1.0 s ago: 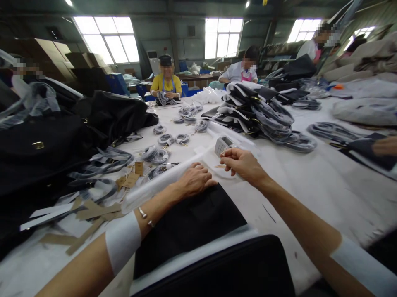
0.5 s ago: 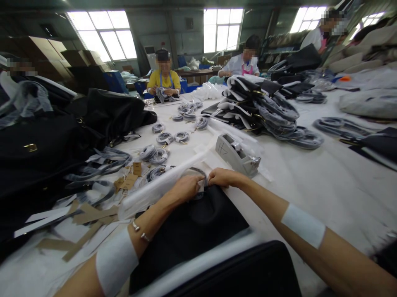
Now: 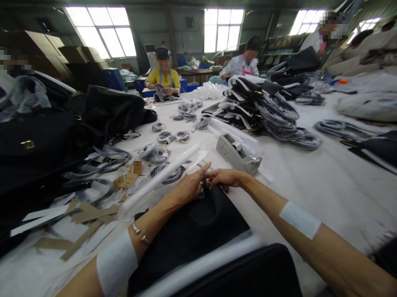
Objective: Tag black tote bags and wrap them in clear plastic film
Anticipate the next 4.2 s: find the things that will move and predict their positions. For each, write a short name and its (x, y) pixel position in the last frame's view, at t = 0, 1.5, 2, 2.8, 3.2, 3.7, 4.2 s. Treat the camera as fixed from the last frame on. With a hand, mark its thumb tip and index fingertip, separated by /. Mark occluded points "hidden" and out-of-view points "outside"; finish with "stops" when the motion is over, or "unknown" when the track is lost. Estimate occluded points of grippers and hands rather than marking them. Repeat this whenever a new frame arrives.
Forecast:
black tote bag: (205, 252) (201, 256) (201, 256) (201, 256) (201, 256) (201, 256) (199, 259)
paper hang tag: hidden hidden (203, 178) (201, 178) (193, 170) (209, 214) (365, 176)
left hand: (201, 184)/(209, 164) (202, 173)/(199, 178) (197, 173)/(195, 174) (195, 180)/(195, 179) (180, 171)/(179, 174) (194, 235)/(200, 230) (124, 233)/(120, 216)
right hand: (214, 190)/(205, 187) (226, 184)/(213, 182) (202, 183)/(205, 183) (203, 185)/(203, 181) (202, 185)/(202, 183) (234, 182)/(234, 183) outside

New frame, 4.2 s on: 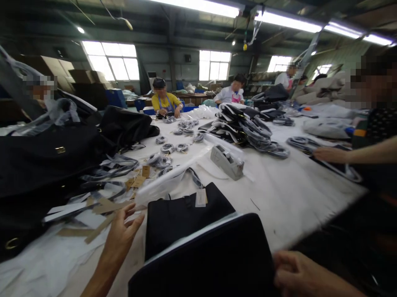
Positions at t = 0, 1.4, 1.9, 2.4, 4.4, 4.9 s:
black tote bag: (198, 243) hidden (315, 191) (303, 192) hidden hidden
black tote bag with gold clasp: (53, 158) (53, 158) (53, 158) (53, 158) (49, 161) (55, 144)
clear plastic film roll: (169, 177) (169, 177) (169, 177) (192, 180) hidden hidden

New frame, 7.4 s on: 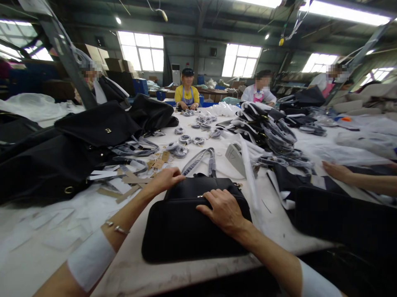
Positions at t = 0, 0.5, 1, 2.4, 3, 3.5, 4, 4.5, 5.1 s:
black tote bag with gold clasp: (195, 219) (197, 221) (188, 232) (187, 231) (189, 231) (182, 230) (179, 231) (194, 231) (195, 227)
left hand: (186, 182)/(180, 182) (179, 166)/(176, 168) (182, 177)/(179, 171) (254, 235)/(253, 219) (265, 241)/(265, 232) (255, 232)/(250, 222) (237, 208)/(225, 218) (212, 179)/(211, 175) (219, 169)/(214, 170)
right hand: (198, 208)/(205, 202) (198, 206)/(205, 203) (189, 206)/(200, 209) (226, 192)/(232, 187) (226, 187)/(236, 193) unknown

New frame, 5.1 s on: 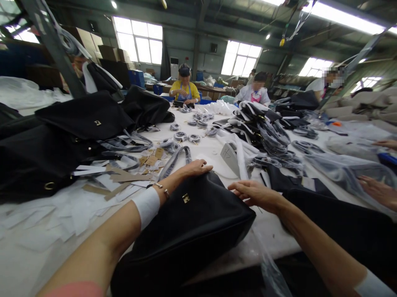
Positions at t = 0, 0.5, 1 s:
left hand: (213, 168)/(209, 169) (206, 158)/(202, 162) (202, 157)/(199, 161)
right hand: (231, 185)/(227, 191) (217, 193)/(212, 191) (217, 196)/(218, 193)

